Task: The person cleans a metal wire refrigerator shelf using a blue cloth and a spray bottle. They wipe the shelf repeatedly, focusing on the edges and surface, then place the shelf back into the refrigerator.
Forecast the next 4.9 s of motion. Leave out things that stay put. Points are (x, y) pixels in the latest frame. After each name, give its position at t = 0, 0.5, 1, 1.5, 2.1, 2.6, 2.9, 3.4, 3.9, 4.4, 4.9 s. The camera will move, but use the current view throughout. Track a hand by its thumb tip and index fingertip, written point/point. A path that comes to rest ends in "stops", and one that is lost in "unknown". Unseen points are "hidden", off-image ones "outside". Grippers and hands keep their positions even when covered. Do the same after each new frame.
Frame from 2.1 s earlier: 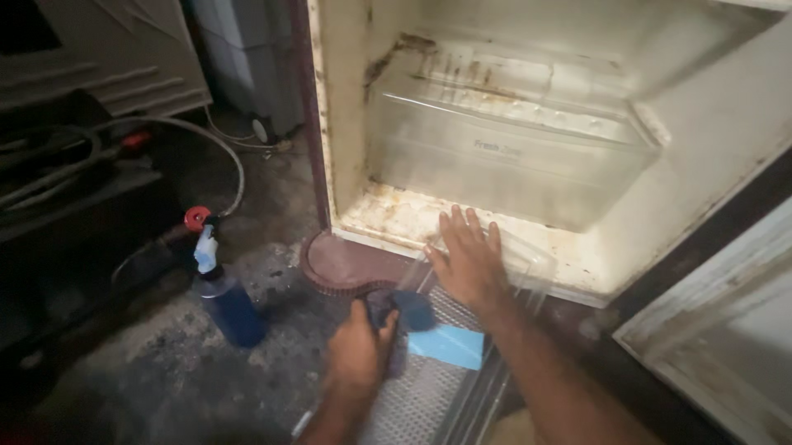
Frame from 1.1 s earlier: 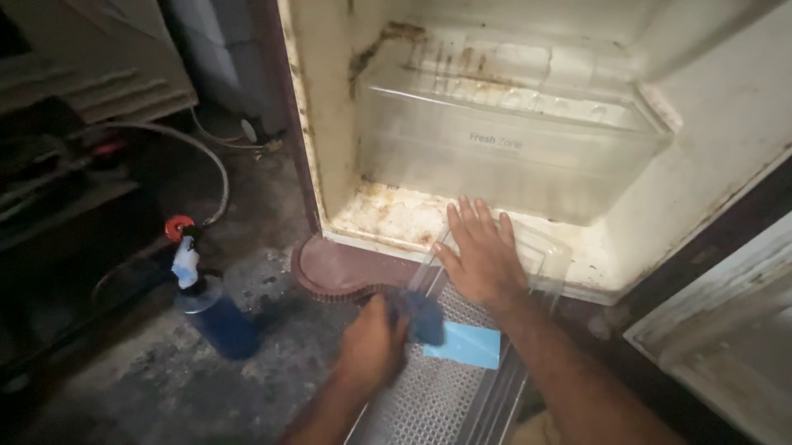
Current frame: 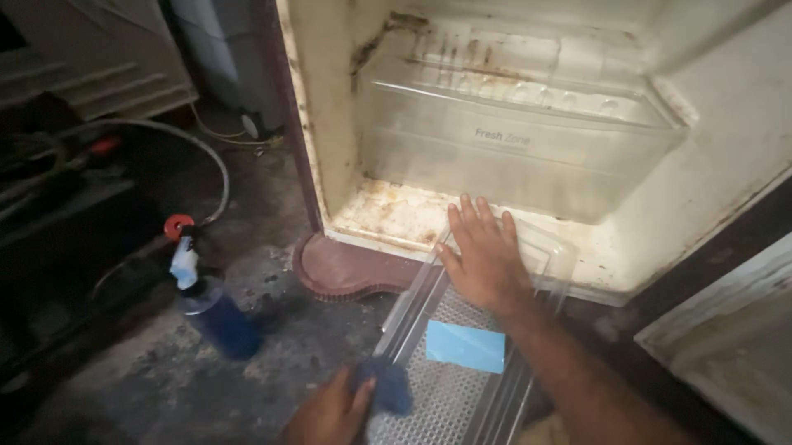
clear plastic refrigerator shelf with blue label: (463, 350) (462, 352) (460, 352) (455, 330) (460, 319) (446, 319) (433, 356) (410, 335) (419, 337) (416, 330) (410, 321)
dark blue cloth: (381, 384) (396, 320) (367, 377) (362, 368) (425, 253) (402, 206) (314, 168) (293, 203) (327, 254) (331, 263) (333, 259)
left hand: (367, 382)/(354, 375) (387, 309)/(389, 312) (373, 377)/(363, 376) (364, 372)/(356, 376) (409, 247)/(417, 232) (443, 223)/(409, 210) (370, 184)/(353, 165) (321, 195)/(332, 199) (350, 248)/(355, 247) (352, 262)/(358, 267) (351, 258)/(361, 262)
right hand: (440, 249)/(454, 206) (439, 249)/(454, 206) (440, 250)/(455, 208) (509, 311)/(519, 294) (453, 294)/(454, 238) (408, 330)/(419, 255) (341, 393)/(384, 221) (343, 341)/(344, 258) (369, 349)/(363, 289) (362, 348)/(362, 294) (359, 335)/(362, 287)

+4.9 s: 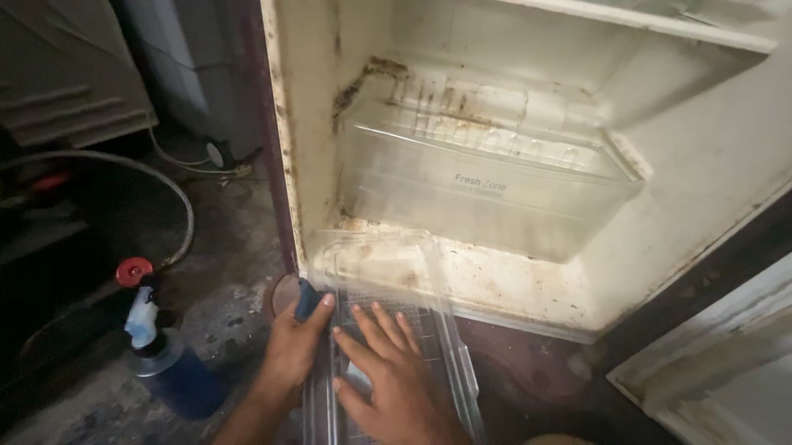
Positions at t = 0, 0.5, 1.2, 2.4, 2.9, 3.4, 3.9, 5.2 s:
clear plastic refrigerator shelf with blue label: (389, 365) (388, 363) (387, 363) (386, 344) (386, 346) (387, 347) (385, 346) (387, 334)
dark blue cloth: (308, 300) (308, 298) (309, 300) (310, 304) (311, 304) (311, 304) (282, 285) (372, 326)
left hand: (328, 299)/(337, 302) (329, 297)/(338, 298) (330, 296)/(337, 300) (330, 304)/(329, 303) (331, 303)/(332, 306) (331, 305)/(333, 304) (304, 289)/(270, 270) (321, 308)/(303, 278)
right hand: (338, 383)/(340, 331) (338, 379)/(340, 330) (337, 378)/(339, 329) (337, 383)/(341, 336) (338, 382)/(342, 335) (340, 384)/(342, 335) (340, 385)/(351, 323) (362, 365)/(374, 311)

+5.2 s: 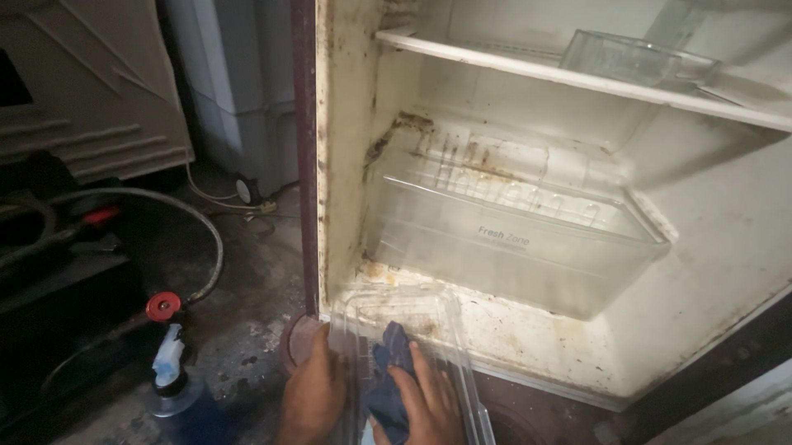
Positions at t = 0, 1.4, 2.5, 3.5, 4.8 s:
clear plastic refrigerator shelf with blue label: (406, 389) (406, 392) (404, 399) (406, 416) (408, 428)
dark blue cloth: (391, 381) (394, 355) (351, 304) (376, 312) (380, 335)
left hand: (340, 358)/(323, 326) (360, 367)/(336, 336) stops
right hand: (380, 423)/(394, 365) (403, 402)/(404, 330) (341, 328)/(350, 295) (356, 324)/(379, 292) (375, 356)/(377, 324)

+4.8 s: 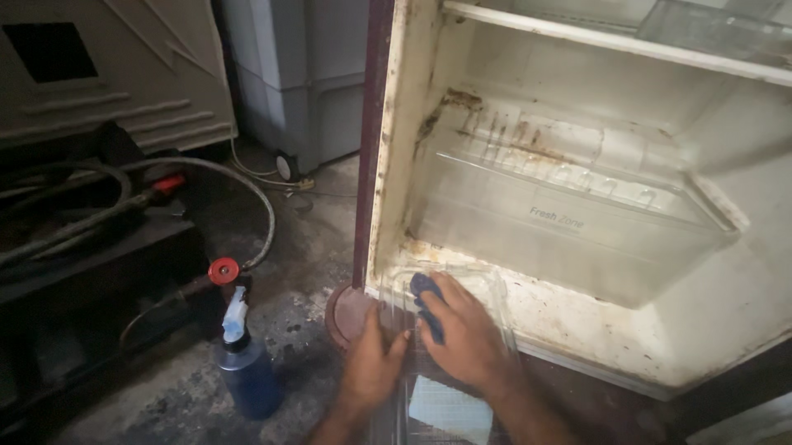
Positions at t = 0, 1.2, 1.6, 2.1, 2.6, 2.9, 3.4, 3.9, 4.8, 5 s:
dark blue cloth: (427, 303) (395, 288) (398, 287) (457, 298) (487, 288) (496, 290) (500, 322) (486, 318) (462, 307) (450, 315)
left hand: (407, 333)/(378, 301) (410, 359)/(373, 303) (413, 360)/(373, 305) (415, 355)/(368, 303) stops
right hand: (422, 323)/(424, 293) (397, 312)/(391, 290) (395, 310)/(394, 285) (450, 322)/(456, 293) (467, 296)/(489, 269) (480, 298)/(495, 273) (481, 343)/(491, 317) (467, 336)/(471, 312) (439, 329)/(456, 300) (431, 341)/(445, 309)

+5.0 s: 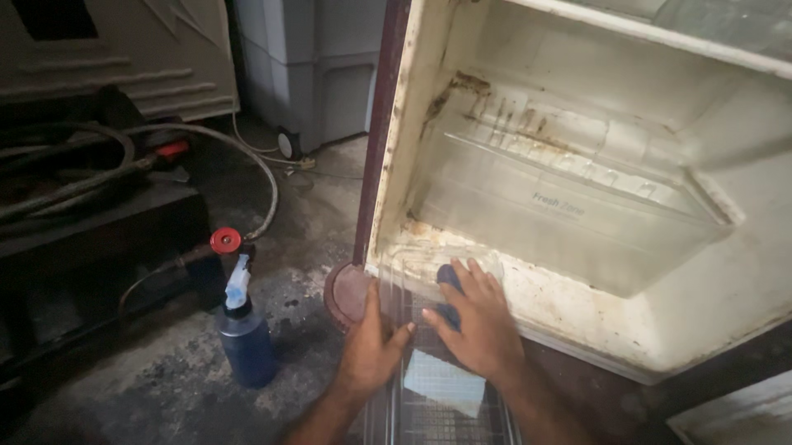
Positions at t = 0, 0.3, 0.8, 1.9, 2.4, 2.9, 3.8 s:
dark blue cloth: (449, 292) (463, 299) (455, 298) (373, 276) (410, 246) (397, 261) (390, 274)
left hand: (410, 326)/(370, 279) (424, 326)/(399, 270) (453, 327)/(467, 277) (435, 276)/(422, 253) (428, 275)/(420, 249) (431, 301)/(409, 258) (438, 307)/(414, 266)
right hand: (429, 315)/(444, 286) (470, 293)/(463, 274) (490, 293)/(502, 261) (456, 293)/(465, 262) (451, 298)/(467, 264) stops

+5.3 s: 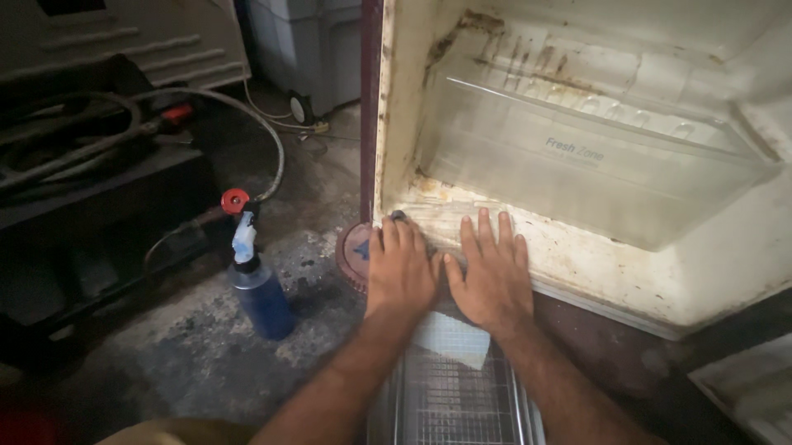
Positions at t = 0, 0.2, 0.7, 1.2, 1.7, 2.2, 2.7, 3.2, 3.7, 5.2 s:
dark blue cloth: (386, 231) (400, 211) (403, 210) (413, 194) (414, 194) (415, 193) (414, 193) (425, 209) (384, 266) (424, 278)
left hand: (438, 254)/(407, 218) (437, 245)/(412, 206) (452, 227)/(455, 199) (465, 204)/(469, 178) (460, 221)/(468, 204) (461, 225)/(470, 197) (458, 215)/(468, 198) (424, 221)/(418, 193) (422, 309)/(406, 255) (420, 207)/(437, 219)
right hand: (446, 259)/(468, 218) (447, 263)/(463, 220) (450, 266)/(461, 219) (451, 271)/(469, 234) (446, 262)/(464, 221) (447, 266)/(463, 221) (445, 263)/(463, 222) (444, 262)/(462, 220) (444, 263)/(463, 221) (423, 301)/(437, 233)

